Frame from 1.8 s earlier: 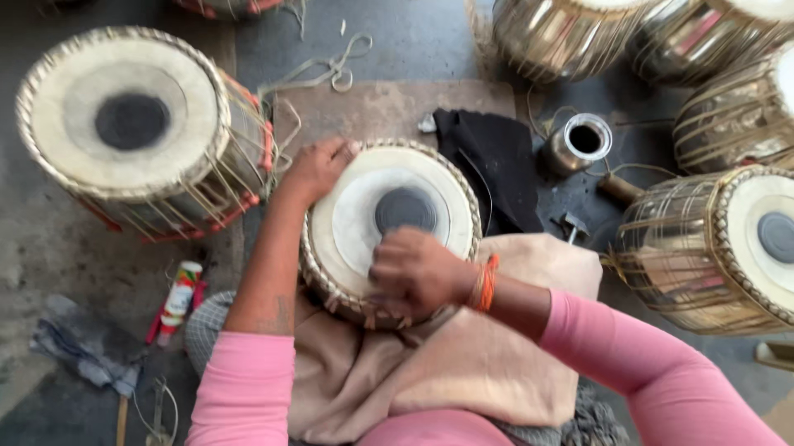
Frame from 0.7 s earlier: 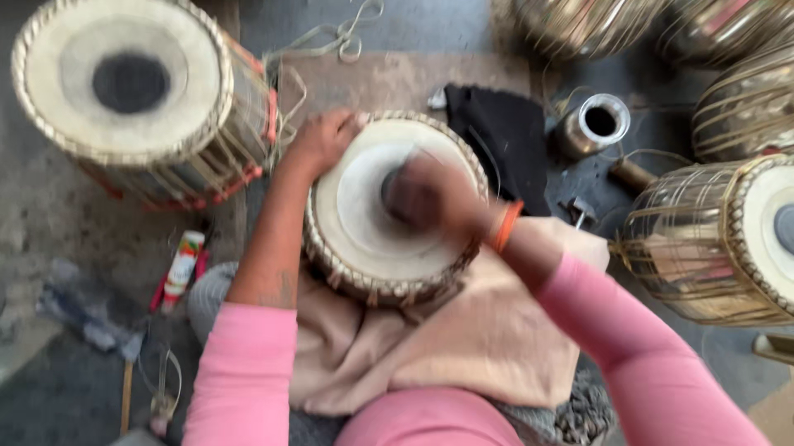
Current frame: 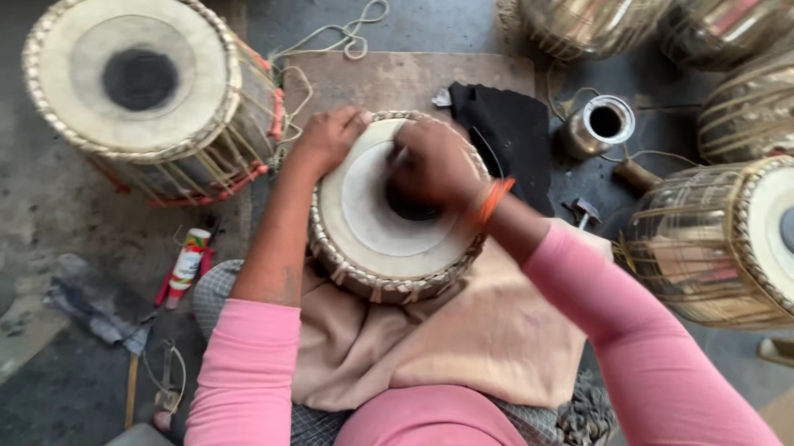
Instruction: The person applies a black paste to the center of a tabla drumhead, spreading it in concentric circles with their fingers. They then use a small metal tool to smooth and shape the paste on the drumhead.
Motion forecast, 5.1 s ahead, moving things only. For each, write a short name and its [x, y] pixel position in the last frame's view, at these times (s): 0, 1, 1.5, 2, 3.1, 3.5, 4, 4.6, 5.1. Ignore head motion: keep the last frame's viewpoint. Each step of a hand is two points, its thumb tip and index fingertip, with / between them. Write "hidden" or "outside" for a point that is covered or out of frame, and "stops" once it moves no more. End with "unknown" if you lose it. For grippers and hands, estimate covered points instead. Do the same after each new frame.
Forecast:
small tabla drum with braided rim and black center: [399, 202] [404, 203] [400, 205] [402, 201] [408, 198] [414, 192] [403, 202] [385, 214] [392, 216]
left hand: [365, 117]/[358, 120] [367, 118]/[364, 119] [365, 116]/[366, 114] [365, 115]/[361, 119] [374, 108]/[365, 112] [384, 97]/[376, 103] [364, 118]/[355, 117] [347, 132]/[343, 128] [350, 139]/[345, 129]
right hand: [388, 218]/[398, 198] [373, 223]/[371, 208] [381, 188]/[359, 163] [372, 223]/[366, 205] [399, 178]/[415, 179] [413, 171]/[424, 172] [377, 233]/[376, 218] [359, 217]/[359, 203] [387, 190]/[388, 178]

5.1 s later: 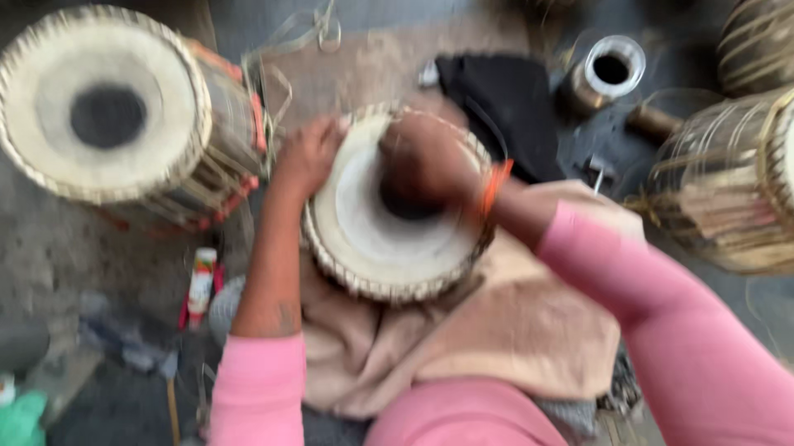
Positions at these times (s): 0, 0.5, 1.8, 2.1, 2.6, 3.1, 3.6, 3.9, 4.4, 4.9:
small tabla drum with braided rim and black center: [398, 202] [401, 207] [403, 220] [408, 223] [409, 226] [406, 225] [406, 219] stops
smooth dark polishing stone: hidden hidden [415, 79] [368, 96] [371, 104] [372, 104] [377, 103] [376, 108] stops
left hand: [341, 129]/[335, 119] [349, 127]/[341, 119] [343, 148]/[341, 141] [351, 162]/[347, 146] [452, 342]/[435, 265] [461, 344]/[427, 257] [439, 286]/[420, 228] [447, 258]/[442, 192] [457, 256]/[434, 195] [456, 257]/[426, 212]
right hand: [387, 177]/[386, 165] [396, 273]/[387, 262] [419, 66]/[408, 65] [378, 113]/[363, 103] [376, 116]/[358, 101] [376, 110]/[359, 95] [366, 107]/[354, 95] [357, 106]/[345, 96] [349, 110]/[339, 91] [354, 111]/[344, 90]

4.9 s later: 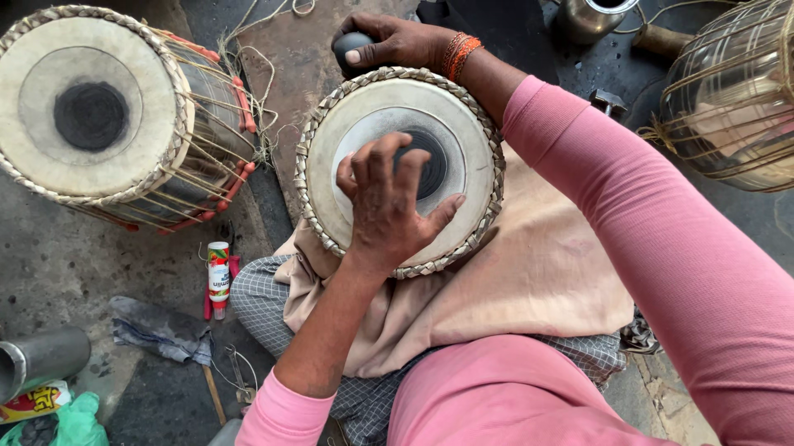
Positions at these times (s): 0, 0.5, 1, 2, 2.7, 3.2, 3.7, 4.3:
small tabla drum with braided rim and black center: [401, 171] [404, 159] [396, 167] [393, 162] [391, 162] [393, 159] [391, 158] [380, 165]
smooth dark polishing stone: [352, 51] [466, 31] [457, 44] [440, 69] stops
left hand: [459, 200]/[423, 157] [438, 163]/[400, 124] [423, 167]/[388, 130] [415, 161]/[387, 126] [415, 163]/[387, 128] [420, 159]/[393, 123] [386, 142]/[365, 113] [304, 139]/[281, 118]
right hand: [335, 61]/[323, 42] [429, 42]/[435, 20] [434, 89]/[428, 79] [480, 73]/[485, 63] [499, 90]/[485, 53] [493, 96]/[473, 76] [496, 90]/[475, 79] [495, 76]/[484, 56]

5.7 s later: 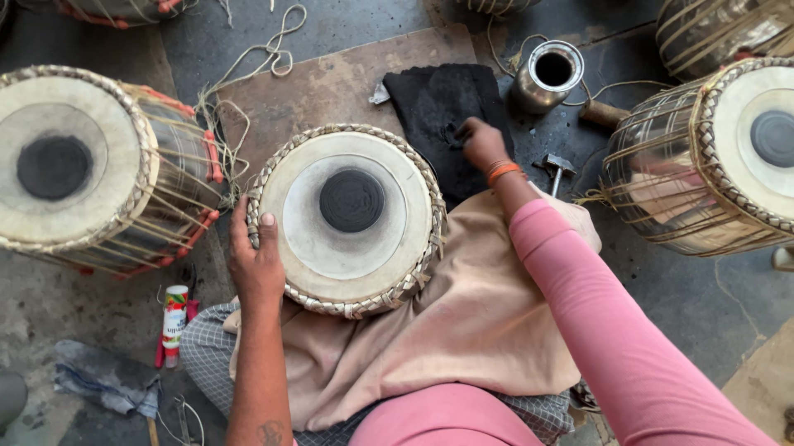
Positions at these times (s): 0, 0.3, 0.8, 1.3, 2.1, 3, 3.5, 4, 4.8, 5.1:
small tabla drum with braided rim and black center: [345, 221] [345, 219] [352, 217] [355, 219] [350, 218] [347, 219] [354, 220] [370, 217] [375, 220] [372, 226]
left hand: [271, 217]/[244, 197] [270, 218]/[242, 201] [283, 160]/[242, 132] [290, 155]/[284, 151] [279, 161]/[272, 156] [278, 158]/[271, 155] [314, 131]/[327, 126] [321, 133]/[325, 123] [326, 140]/[326, 132] [322, 144]/[328, 136]
right hand: [464, 126]/[451, 122] [472, 134]/[465, 118] [465, 122]/[463, 111] [461, 117]/[455, 116] [465, 136]/[452, 108] [462, 123]/[458, 96] [466, 155]/[453, 127] [379, 256]/[359, 208] [379, 267]/[359, 211] [382, 263]/[364, 213]

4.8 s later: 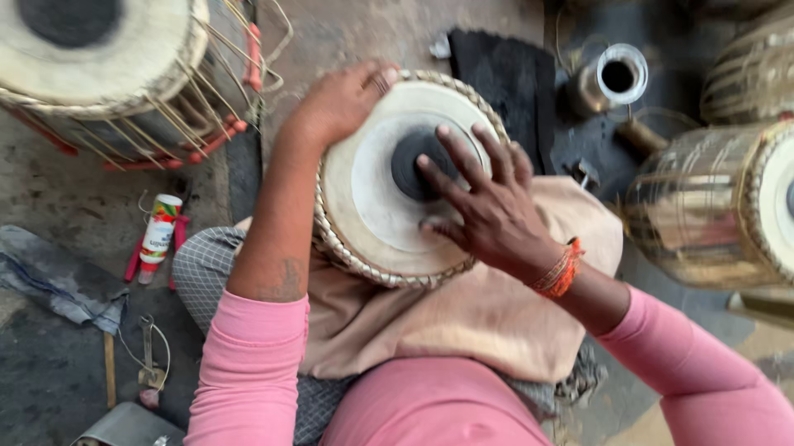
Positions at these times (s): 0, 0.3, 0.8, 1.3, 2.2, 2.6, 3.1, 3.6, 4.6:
small tabla drum with braided rim and black center: [412, 178] [412, 184] [412, 183] [405, 168] [414, 184] [413, 184] [416, 182] [412, 183] [402, 164]
left hand: [391, 77]/[385, 68] [391, 79]/[391, 73] [386, 85]/[386, 80] [365, 71]/[336, 45] [398, 103]/[391, 74] [395, 103]/[388, 73] [396, 102]/[388, 71] [393, 104]/[388, 77] [372, 86]/[366, 60]
right hand: [427, 228]/[424, 163] [429, 224]/[425, 168] [421, 223]/[420, 170] [454, 150]/[482, 87] [411, 237]/[407, 179] [410, 226]/[406, 172] [410, 240]/[408, 183] [409, 224]/[408, 172] [408, 229]/[415, 174]

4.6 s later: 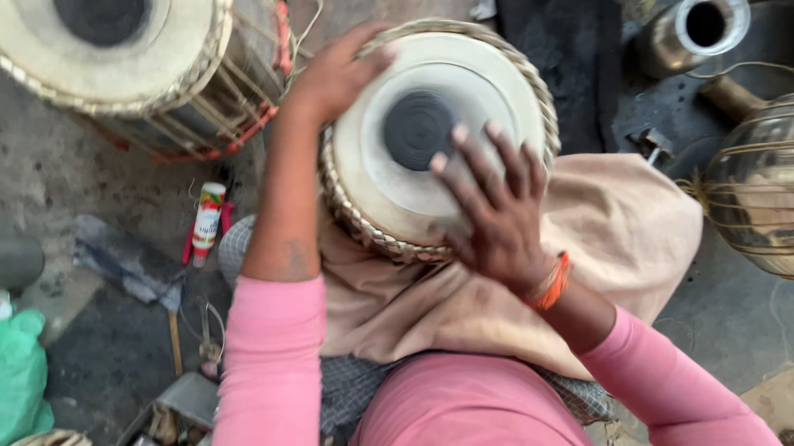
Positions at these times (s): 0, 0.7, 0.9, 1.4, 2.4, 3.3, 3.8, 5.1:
small tabla drum with braided rim and black center: [439, 140] [423, 148] [425, 152] [432, 148] [456, 148] stops
left hand: [403, 54]/[398, 24] [393, 63]/[386, 42] [391, 65]/[384, 45] [393, 63]/[384, 44] [433, 71]/[421, 32] [426, 79]/[411, 43] stops
right hand: [445, 214]/[453, 153] [527, 113]/[551, 75] [526, 111]/[546, 71] [614, 60]/[595, 69] [453, 229]/[445, 169] [452, 239]/[442, 180] [453, 226]/[451, 169] [450, 220]/[458, 165]

